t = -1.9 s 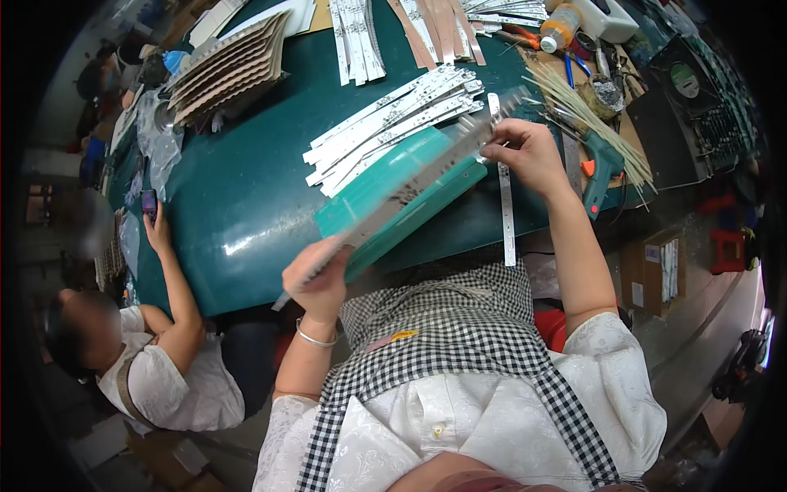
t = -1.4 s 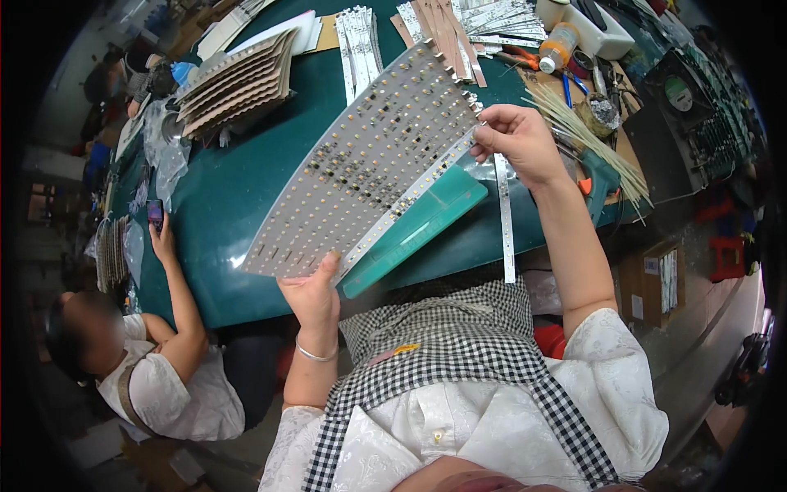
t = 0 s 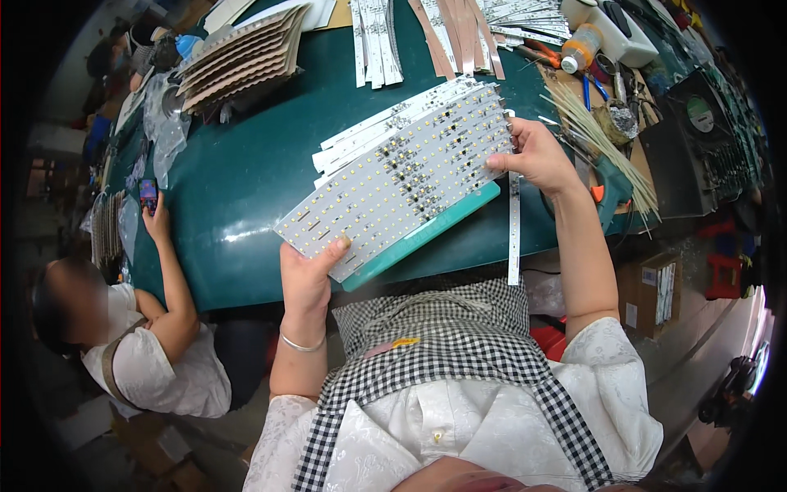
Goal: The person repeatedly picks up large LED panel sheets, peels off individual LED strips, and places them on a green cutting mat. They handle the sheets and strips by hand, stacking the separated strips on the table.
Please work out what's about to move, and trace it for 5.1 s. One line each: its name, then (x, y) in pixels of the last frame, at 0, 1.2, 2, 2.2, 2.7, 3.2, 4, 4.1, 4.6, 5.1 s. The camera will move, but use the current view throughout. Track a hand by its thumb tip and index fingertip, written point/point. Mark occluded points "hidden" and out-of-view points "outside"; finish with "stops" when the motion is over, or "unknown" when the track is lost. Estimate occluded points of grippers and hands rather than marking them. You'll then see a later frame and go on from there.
LED panel sheet: (403, 182) (429, 218) (443, 228) (427, 214) (243, 161) (391, 183) (407, 199) (410, 202) (428, 237) (271, 158)
left hand: (347, 239)/(333, 212) (373, 260)/(370, 254) (372, 261)/(370, 255) (355, 254)/(356, 245) (257, 252)/(233, 235) (340, 254)/(322, 231) (344, 252)/(335, 240) (351, 260)/(342, 248) (362, 271)/(360, 262) (273, 250)/(250, 232)
right hand: (486, 163)/(479, 139) (502, 178)/(502, 157) (498, 161)/(497, 157) (496, 157)/(496, 149) (487, 101)/(484, 97) (484, 140)/(476, 111) (496, 171)/(493, 146) (499, 172)/(496, 148) (495, 167)/(498, 157) (498, 157)/(498, 151)

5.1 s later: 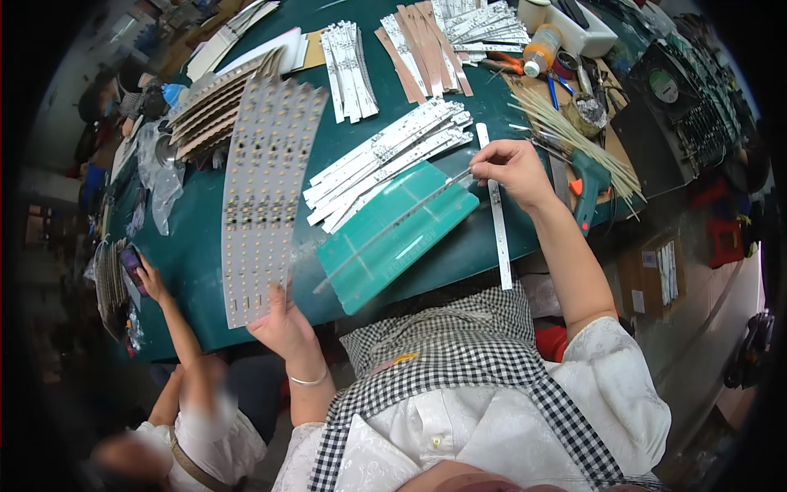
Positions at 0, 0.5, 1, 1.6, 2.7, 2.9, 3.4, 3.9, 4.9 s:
LED panel sheet: (263, 199) (262, 212) (382, 219) (392, 226) (405, 235) (406, 238) (405, 240) (303, 194) (339, 205)
white LED strip: (393, 224) (382, 161) (380, 169) (380, 169) (380, 169) (380, 169) (380, 169) hidden hidden
left hand: (274, 284)/(252, 269) (267, 294)/(245, 280) (343, 286)/(319, 264) (337, 272)/(325, 258) (355, 291)/(341, 284) (361, 291)/(346, 288) (358, 289)/(352, 291) (293, 283)/(275, 273) (306, 281)/(290, 269)
right hand: (473, 170)/(472, 165) (444, 117)/(444, 109) (453, 180)/(451, 161) (464, 188)/(464, 172) (480, 185)/(474, 169) (480, 183)/(476, 170) (468, 180)/(464, 170) (483, 187)/(482, 180) (440, 122)/(435, 107)

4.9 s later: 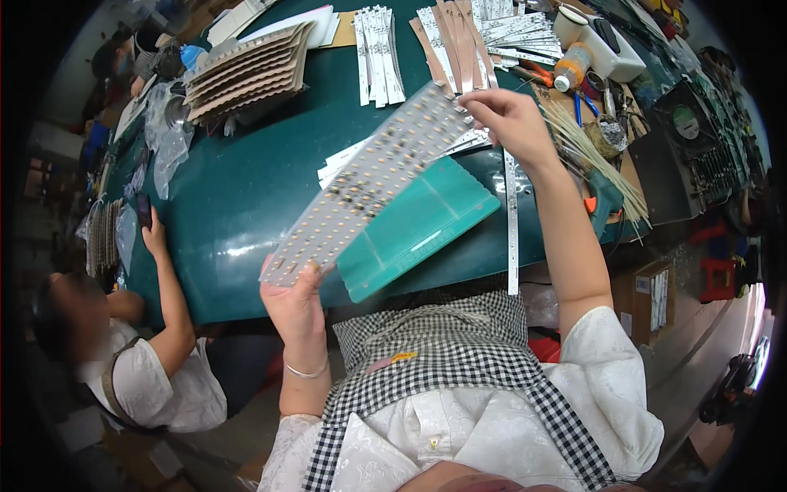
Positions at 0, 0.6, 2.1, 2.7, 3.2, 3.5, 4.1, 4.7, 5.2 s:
LED panel sheet: (360, 187) (414, 214) (436, 233) (310, 172) (415, 225) (416, 221) (416, 226) (424, 227) (434, 238)
left hand: (316, 261)/(299, 246) (355, 261)/(344, 240) (364, 274)/(369, 267) (284, 264)/(276, 258) (359, 267)/(346, 249) (360, 265)/(352, 243) (358, 270)/(353, 250) (360, 276)/(358, 269) (360, 278)/(371, 265)
right hand: (475, 120)/(471, 104) (490, 194)/(488, 177) (494, 184)/(495, 174) (483, 125)/(483, 118) (484, 176)/(475, 152) (483, 180)/(479, 166) (483, 188)/(476, 171) (490, 194)/(486, 179) (503, 191)/(495, 185)

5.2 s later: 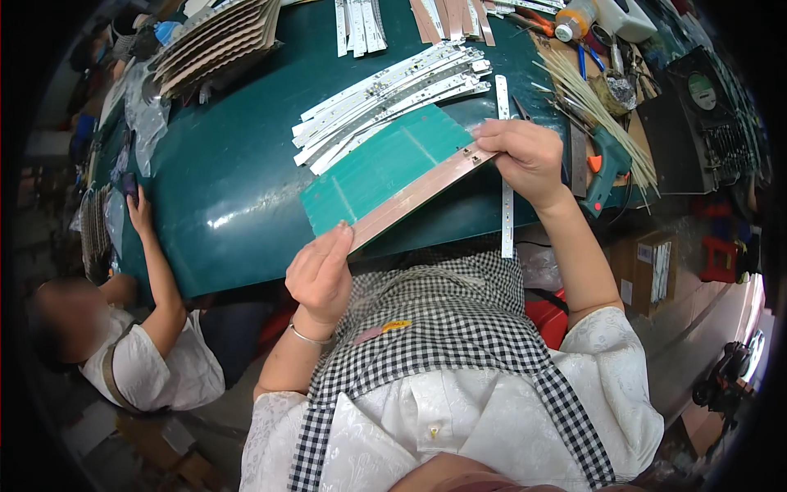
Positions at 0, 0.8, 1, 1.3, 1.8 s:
LED panel sheet: (416, 194) (403, 178) (281, 136) (276, 126) (403, 186)
white LED strip: hidden hidden (376, 137) (375, 93) hidden
left hand: (337, 242)/(347, 227) (310, 240)/(309, 227) (245, 242)/(245, 230) (244, 236)/(249, 225) (339, 236)/(339, 211)
right hand: (495, 142)/(485, 135) (488, 141)/(486, 128) (488, 101)/(487, 89) (446, 55)/(446, 41) (483, 136)/(470, 119)

